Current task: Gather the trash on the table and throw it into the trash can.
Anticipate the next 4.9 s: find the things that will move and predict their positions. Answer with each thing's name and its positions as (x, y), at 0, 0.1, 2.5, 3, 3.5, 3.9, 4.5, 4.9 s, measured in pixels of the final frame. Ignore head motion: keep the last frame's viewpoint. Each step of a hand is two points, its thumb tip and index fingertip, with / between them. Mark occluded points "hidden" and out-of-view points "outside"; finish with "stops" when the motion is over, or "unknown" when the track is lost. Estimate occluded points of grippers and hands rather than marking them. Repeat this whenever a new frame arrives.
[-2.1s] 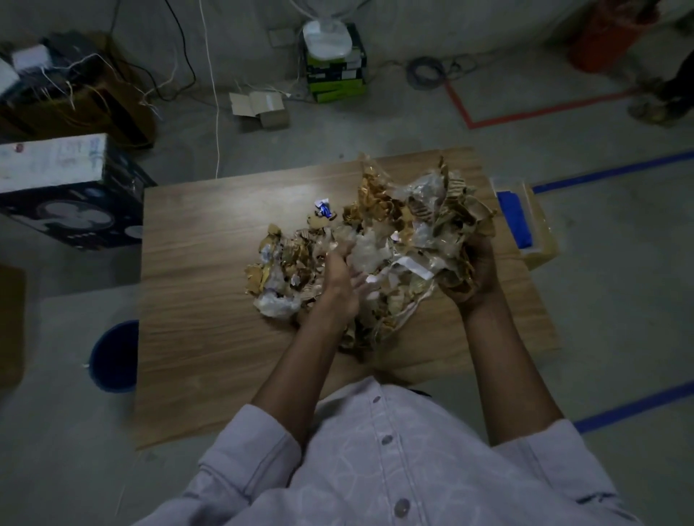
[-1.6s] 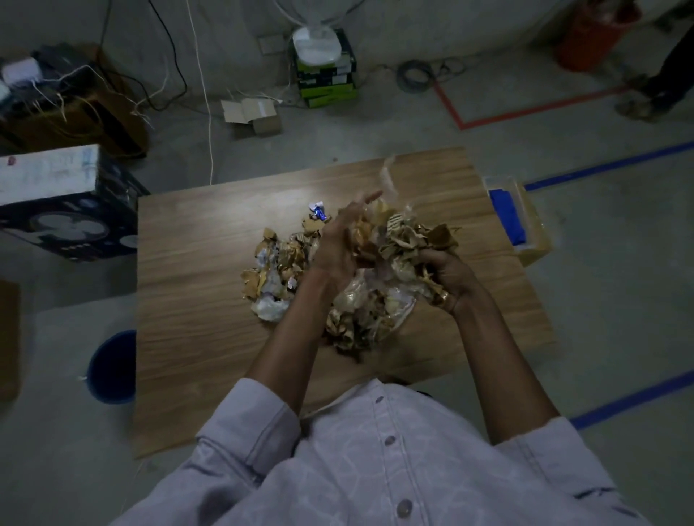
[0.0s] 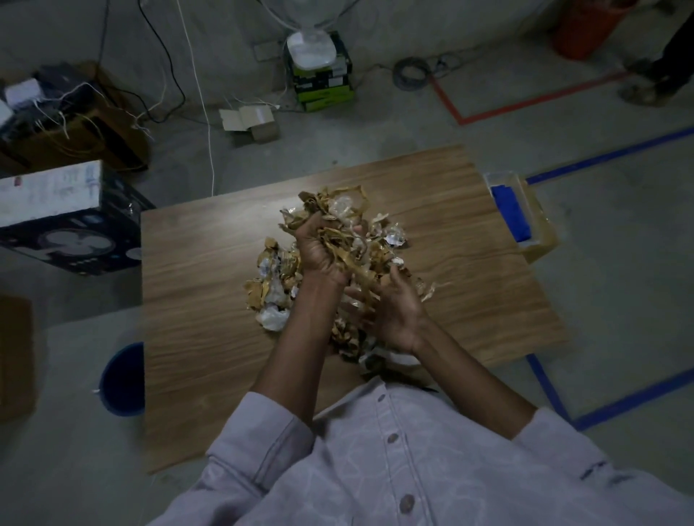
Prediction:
handful of cardboard and plastic scraps: (342, 233) (343, 238) hidden (388, 254) (380, 245) (373, 244) (327, 272) (257, 308)
left hand: (346, 274)/(347, 280) (355, 241)/(354, 247) unknown

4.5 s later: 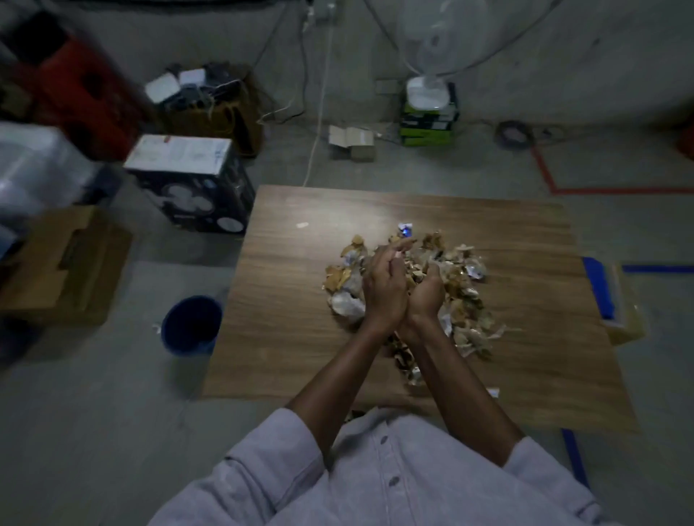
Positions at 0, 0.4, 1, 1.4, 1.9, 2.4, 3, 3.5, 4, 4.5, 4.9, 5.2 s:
handful of cardboard and plastic scraps: (410, 277) (340, 287) (194, 302) (163, 304) (203, 328) (208, 329) (208, 329) (208, 329) hidden hidden hidden hidden
handful of scraps with green wrapper: hidden hidden hidden hidden hidden hidden hidden (451, 389) (458, 386) (443, 345) (461, 343) (473, 346)
left hand: (396, 255)/(409, 248) (312, 279)/(324, 272) (136, 284)/(143, 276) (111, 279)/(117, 279) (169, 309)/(174, 312) (165, 308)/(172, 317) (191, 275)/(200, 270) (372, 365)/(377, 364) (428, 387)/(422, 379) (419, 343)/(406, 335) (445, 350)/(441, 336) (467, 361)/(467, 342)
right hand: (425, 266)/(417, 266) (343, 284)/(320, 284) (153, 276)/(155, 281) (132, 272)/(139, 274) (192, 301)/(183, 307) (201, 293)/(195, 301) (220, 266)/(210, 267) (399, 356)/(395, 352) (447, 405)/(470, 392) (461, 351)/(455, 350) (456, 321)/(442, 329) (461, 333)/(458, 339)

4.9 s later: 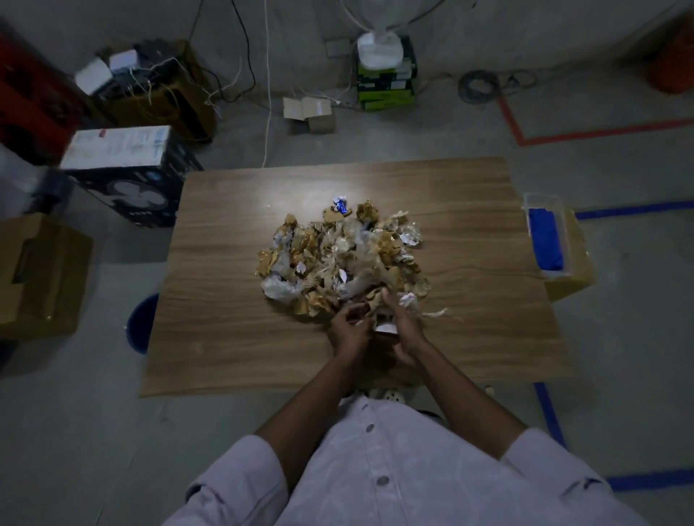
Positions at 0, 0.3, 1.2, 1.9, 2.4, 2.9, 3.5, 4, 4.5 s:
handful of scraps with green wrapper: (380, 314) (393, 316) (398, 300) (393, 318) (419, 320) (414, 321) (395, 326) (389, 320) (385, 321)
left hand: (373, 323)/(367, 309) (392, 331)/(392, 312) (376, 289)/(396, 293) (376, 291)/(380, 300) (415, 308)/(404, 297) (407, 328)/(403, 314) (382, 338)/(387, 332) (369, 289)/(383, 297) (369, 309)/(390, 306)
right hand: (374, 292)/(373, 301) (388, 304)/(391, 309) (386, 309)/(389, 290) (394, 305)/(373, 314) (425, 291)/(394, 294) (416, 293)/(411, 319) (389, 317)/(403, 296) (377, 333)/(380, 325) (372, 317)/(373, 295)

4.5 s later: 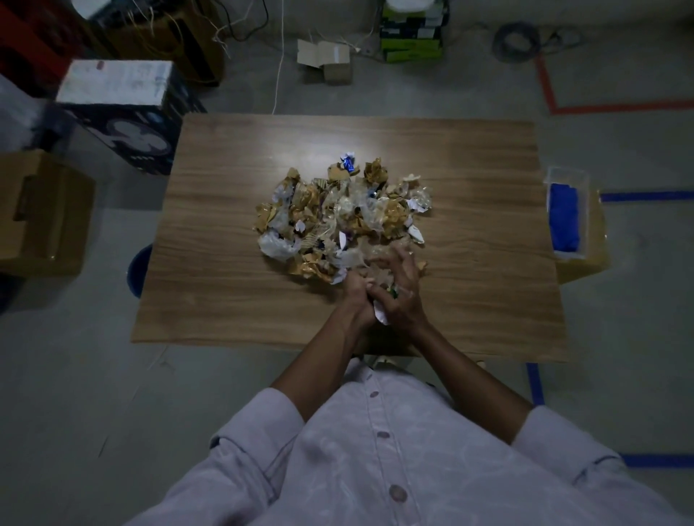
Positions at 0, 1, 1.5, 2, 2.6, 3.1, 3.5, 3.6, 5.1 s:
handful of scraps with green wrapper: (382, 289) (416, 278) (397, 278) (403, 259) (405, 254) (404, 234) (403, 227) (403, 229) hidden
left hand: (367, 275)/(388, 274) (358, 256)/(362, 263) (381, 266)/(396, 279) (390, 257)/(401, 267) (394, 225)/(406, 233) (411, 217)/(410, 230) (416, 210)/(410, 221) (420, 217)/(415, 220) unknown
right hand: (369, 284)/(372, 261) (413, 260)/(411, 273) (384, 261)/(393, 263) (391, 252)/(415, 243) (401, 247)/(406, 242) (424, 210)/(397, 216) (415, 207)/(406, 194) (421, 210)/(416, 187) unknown

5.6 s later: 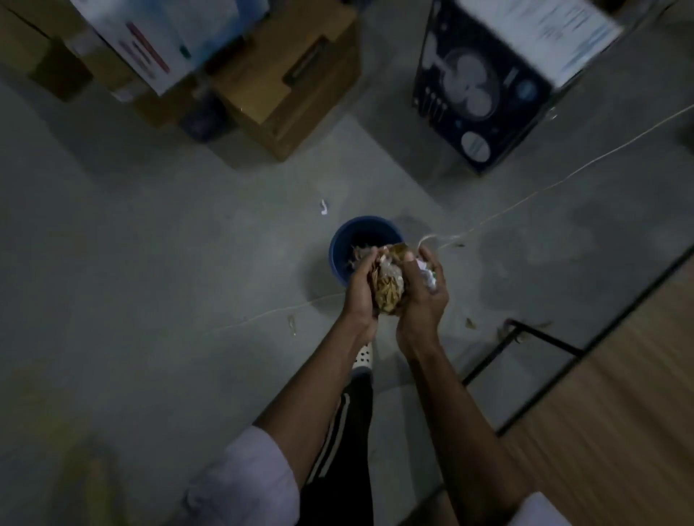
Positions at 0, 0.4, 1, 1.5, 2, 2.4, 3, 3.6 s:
handful of scraps with green wrapper: (395, 280) (372, 259) (369, 251) stops
left hand: (378, 255)/(398, 260) (356, 237)/(371, 245) (416, 275)/(420, 275) outside outside outside outside outside

